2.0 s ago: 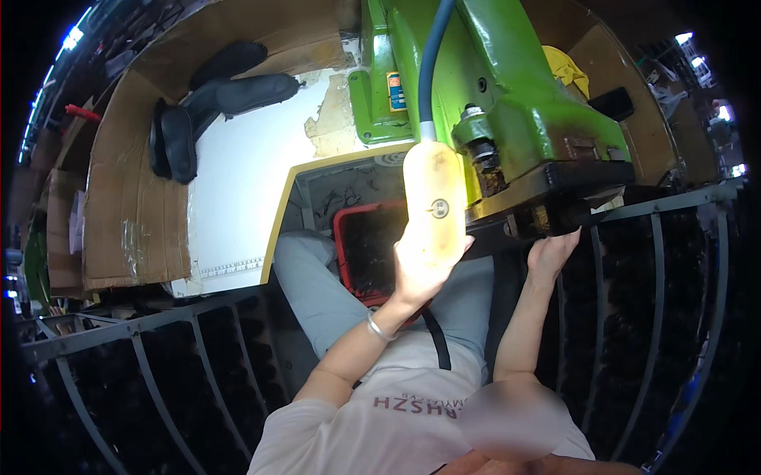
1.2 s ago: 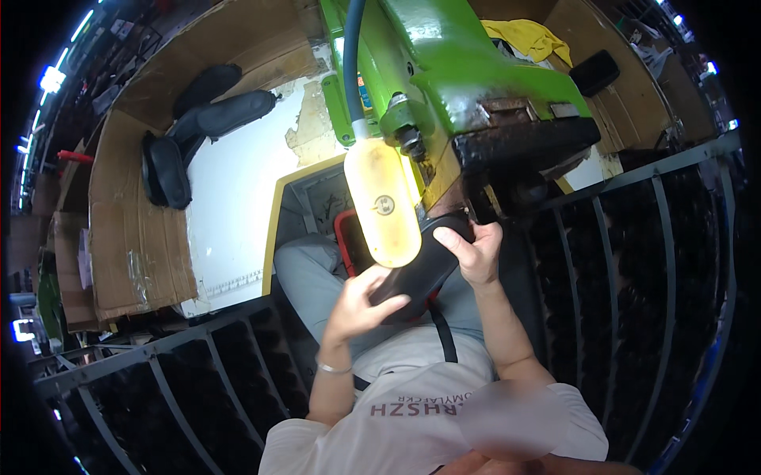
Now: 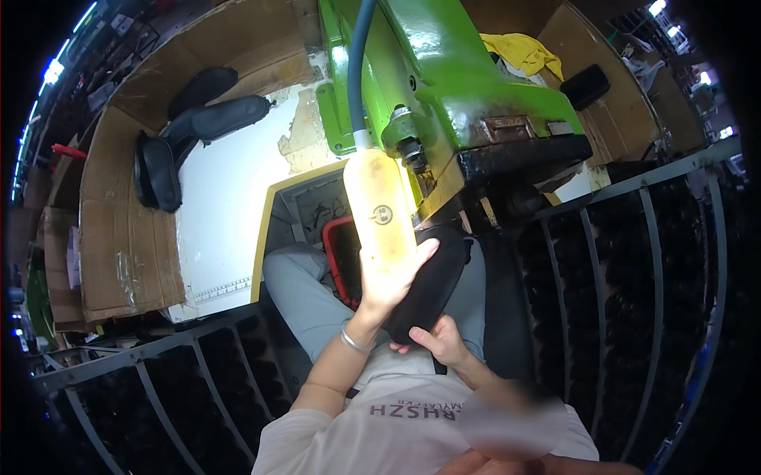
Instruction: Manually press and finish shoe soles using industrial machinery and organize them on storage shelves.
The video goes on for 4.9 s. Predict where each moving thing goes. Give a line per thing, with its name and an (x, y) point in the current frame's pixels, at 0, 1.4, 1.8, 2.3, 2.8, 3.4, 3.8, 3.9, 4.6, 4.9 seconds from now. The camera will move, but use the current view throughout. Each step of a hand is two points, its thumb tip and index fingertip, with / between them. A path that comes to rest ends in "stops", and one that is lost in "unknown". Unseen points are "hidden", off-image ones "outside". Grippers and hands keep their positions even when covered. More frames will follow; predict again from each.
black shoe sole: (428, 285) (405, 265) (406, 267) (446, 276) (442, 282) (400, 255) (525, 180) (495, 113) hidden hidden
black shoe sole: (178, 133) (178, 133) (178, 133) (178, 133) (178, 133) (178, 133) (178, 133) (178, 133) (178, 133) (179, 159)
left hand: (429, 245)/(424, 252) (354, 288)/(341, 285) (377, 300)/(367, 286) (452, 259)/(446, 245) (422, 249)/(418, 241) (342, 276)/(337, 266) (413, 336)/(402, 329) (419, 332)/(399, 334) (267, 213)/(256, 195) (199, 102)/(169, 99)
right hand: (413, 331)/(403, 318) (443, 239)/(450, 203) (436, 248)/(449, 220) (420, 316)/(414, 307) (450, 323)/(440, 312) (441, 243)/(450, 224) (568, 213)/(558, 198) (530, 163)/(522, 137) (468, 112)/(451, 110) (458, 237)/(457, 228)

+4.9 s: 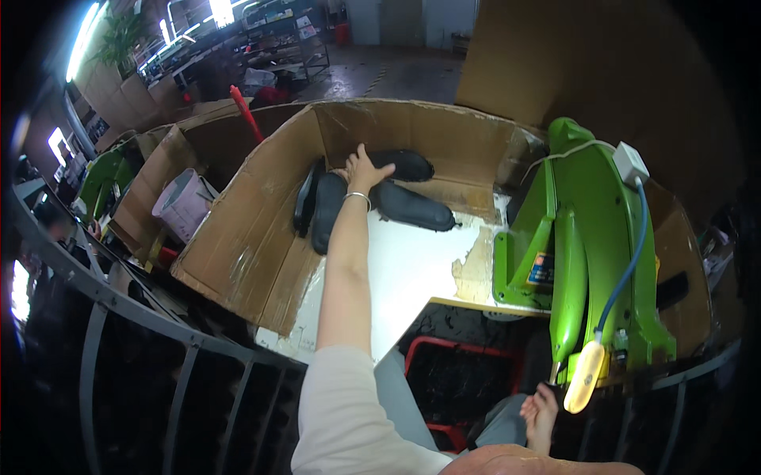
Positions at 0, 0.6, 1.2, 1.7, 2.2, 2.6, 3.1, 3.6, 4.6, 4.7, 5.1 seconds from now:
black shoe sole: (359, 212) (346, 265) (502, 417) (543, 420) (558, 416) (559, 400) (564, 397) (539, 402) (556, 405) (550, 401) (524, 411)
black shoe sole: (413, 208) (399, 280) (414, 280) stops
black shoe sole: (326, 216) (287, 294) (312, 310) stops
black shoe sole: (397, 165) (380, 242) (356, 269) stops
left hand: (392, 170)/(366, 146) (345, 254)/(344, 238) (455, 429)/(470, 425) (553, 405)/(547, 406) (534, 403)/(530, 399) (522, 392)/(524, 376) (539, 407)/(533, 396) (487, 392)/(488, 380) (514, 402)/(513, 386) (507, 391)/(506, 379) (478, 423)/(476, 411)
right hand: (539, 394)/(540, 387) (492, 391)/(490, 386) (516, 411)/(513, 405) (510, 445)/(516, 430) (566, 435)/(575, 421) (586, 387)/(592, 369) (604, 375)/(613, 357) (567, 391)/(575, 373) (585, 404)/(583, 395) (580, 394)/(579, 384) (538, 393)/(545, 382)

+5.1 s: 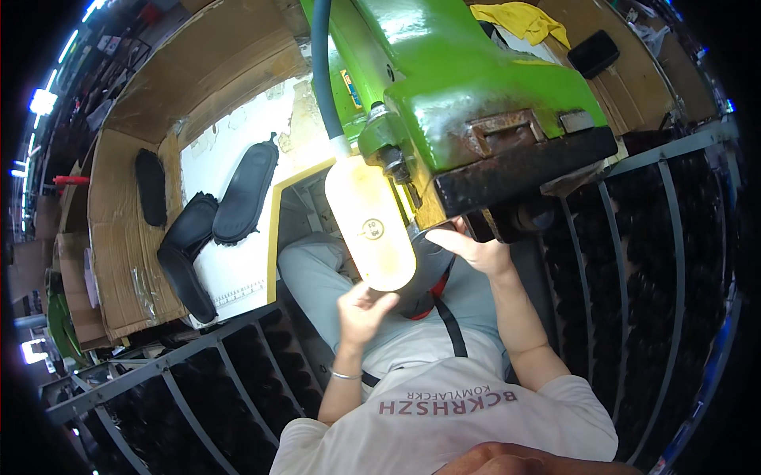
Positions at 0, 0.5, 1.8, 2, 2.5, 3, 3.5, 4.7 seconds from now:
black shoe sole: (423, 268) (581, 118) hidden hidden hidden hidden hidden hidden
black shoe sole: (246, 192) (246, 192) (452, 261) (456, 268) (461, 240) (425, 264) (444, 267) (412, 251)
left hand: (398, 293)/(390, 280) (253, 224)/(220, 212) (458, 236)/(451, 234) (443, 245)/(432, 253) (415, 245)/(403, 229) (410, 281)/(407, 260) (433, 235)/(429, 235) (361, 256)/(353, 241)
right hand: (435, 235)/(439, 217) (610, 168)/(622, 160) (434, 304)/(434, 274) (458, 311)/(452, 283) (512, 224)/(520, 203) (441, 224)/(452, 199) (430, 317)/(428, 291) (478, 214)/(479, 199)

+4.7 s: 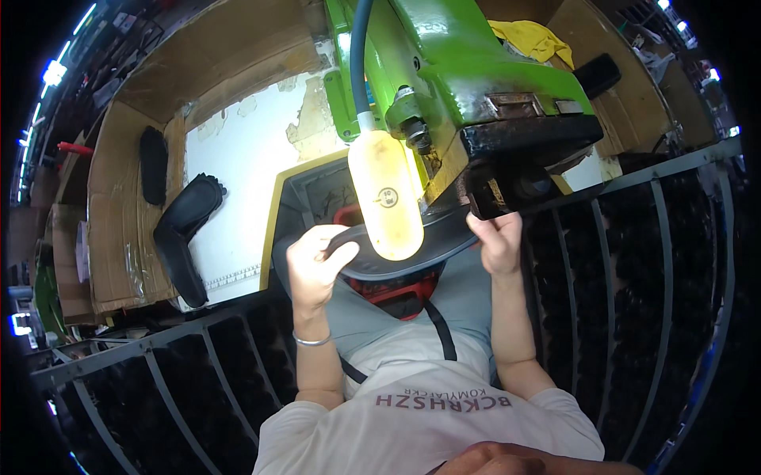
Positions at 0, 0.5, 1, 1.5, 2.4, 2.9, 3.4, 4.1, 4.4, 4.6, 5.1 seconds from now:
black shoe sole: (407, 247) (438, 253) (586, 145) hidden hidden hidden hidden hidden hidden hidden (570, 139)
black shoe sole: (180, 267) (180, 267) (176, 257) (428, 275) (481, 238) (394, 246) (428, 263) (476, 239) (429, 242) (405, 245) (445, 263)
left hand: (358, 246)/(351, 231) (426, 289)/(415, 284) (196, 271)/(167, 278) (392, 316)/(380, 252) (423, 236)/(413, 227) (351, 255)/(336, 233) (434, 251)/(427, 238) (425, 249)/(415, 225) (380, 249)/(371, 229) (350, 264)/(342, 259) (420, 284)/(410, 263)
right hand: (473, 213)/(474, 199) (437, 226)/(448, 212) (585, 164)/(597, 167) (464, 275)/(456, 252) (519, 243)/(524, 215) (461, 229)/(465, 205) (443, 232)/(451, 211) (516, 242)/(520, 227) (477, 218)/(484, 197) (435, 234)/(448, 183) (445, 239)/(465, 213)

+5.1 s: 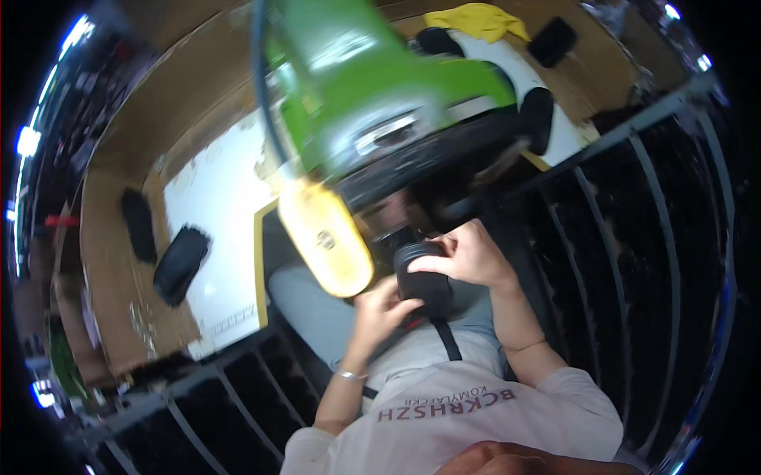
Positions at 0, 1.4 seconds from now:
black shoe sole: (181, 265) (342, 309)
left hand: (414, 295)/(400, 275) (369, 299)/(352, 280)
right hand: (426, 249)/(442, 218) (400, 316)/(390, 288)

